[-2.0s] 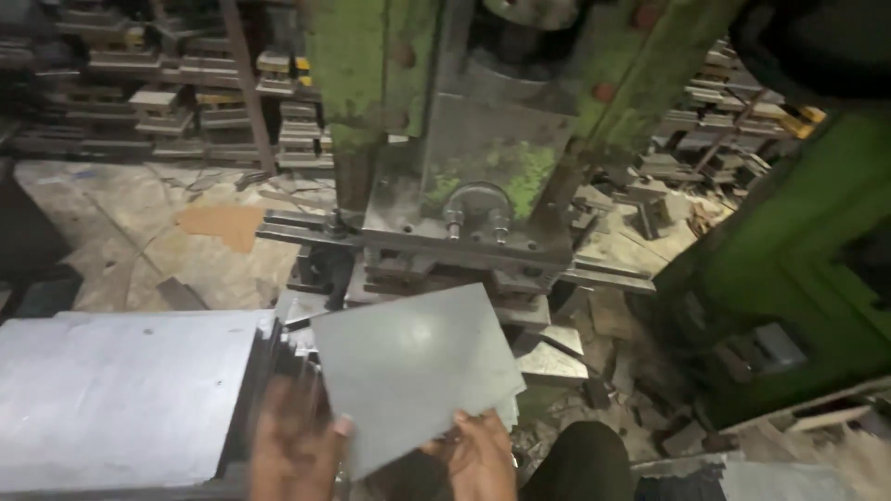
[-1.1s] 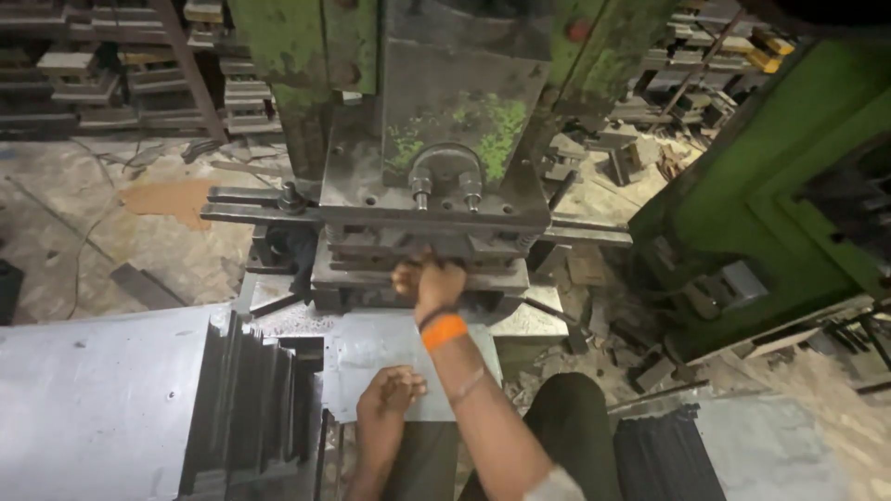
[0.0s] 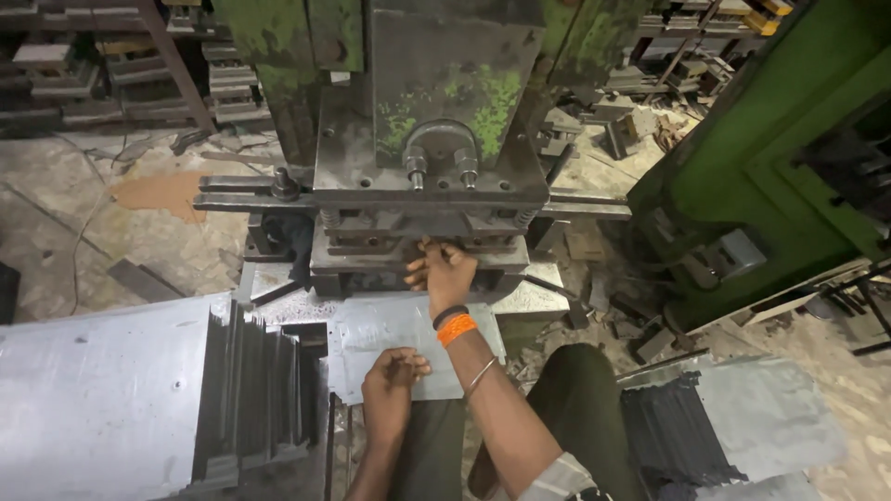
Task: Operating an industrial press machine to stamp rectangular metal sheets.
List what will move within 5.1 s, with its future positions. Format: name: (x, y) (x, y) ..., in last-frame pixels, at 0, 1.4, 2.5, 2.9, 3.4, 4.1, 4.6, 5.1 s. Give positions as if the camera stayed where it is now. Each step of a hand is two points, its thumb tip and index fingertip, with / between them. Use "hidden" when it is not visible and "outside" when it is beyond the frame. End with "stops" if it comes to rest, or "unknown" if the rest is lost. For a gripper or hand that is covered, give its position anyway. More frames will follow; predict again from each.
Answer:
right hand: (430, 240)/(420, 250) (432, 239)/(422, 250) (425, 236)/(423, 240) (429, 233)/(423, 242) (432, 231)/(424, 233) (431, 227)/(424, 237) (431, 234)/(419, 244) (476, 254)/(464, 254)

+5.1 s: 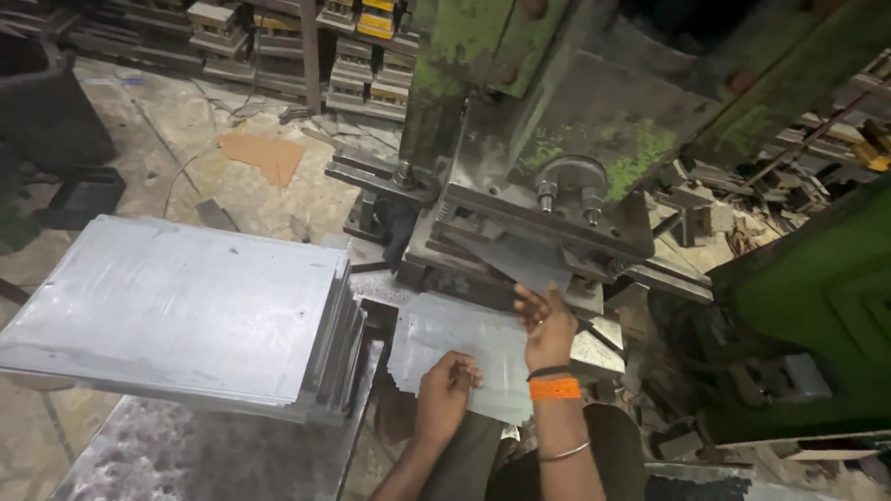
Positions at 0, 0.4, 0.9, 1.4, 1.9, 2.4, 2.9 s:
small grey rectangular metal sheet: (526, 262) (521, 276) (524, 279) (492, 381) (521, 391) (529, 396) (520, 399)
left hand: (464, 380)/(475, 367) (463, 376)/(475, 366) (461, 361)/(470, 361) (392, 326)/(432, 323) (443, 362)/(452, 332) (448, 371)/(457, 340) (440, 361)/(444, 354)
right hand: (555, 290)/(543, 286) (537, 332)/(530, 335) (552, 325)/(530, 333) (525, 469)/(503, 479) (589, 463)/(570, 462) (605, 454)/(587, 449) (599, 443)/(580, 439)

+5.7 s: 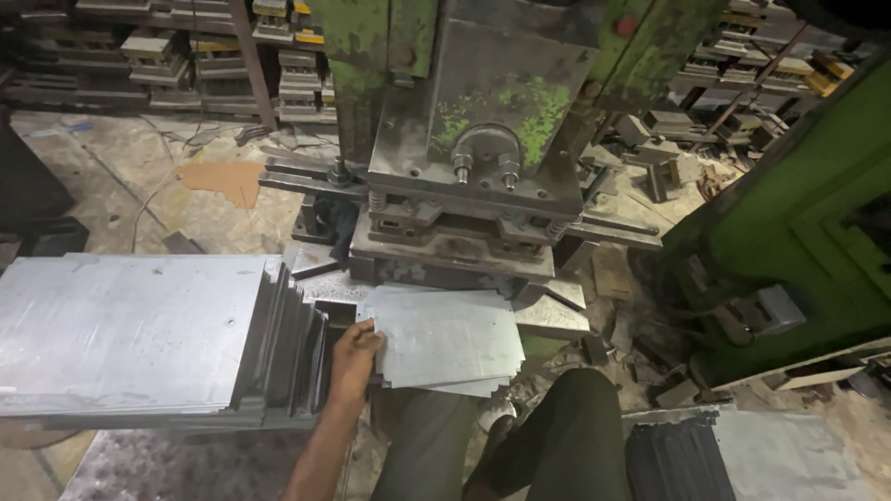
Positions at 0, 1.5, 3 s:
small grey rectangular metal sheet: (445, 341) (487, 343) (513, 329)
left hand: (381, 336)/(375, 323) (389, 344)/(397, 330) (421, 332)/(424, 332)
right hand: (641, 481)/(619, 478) (520, 397)/(528, 415) (571, 359)/(565, 355)

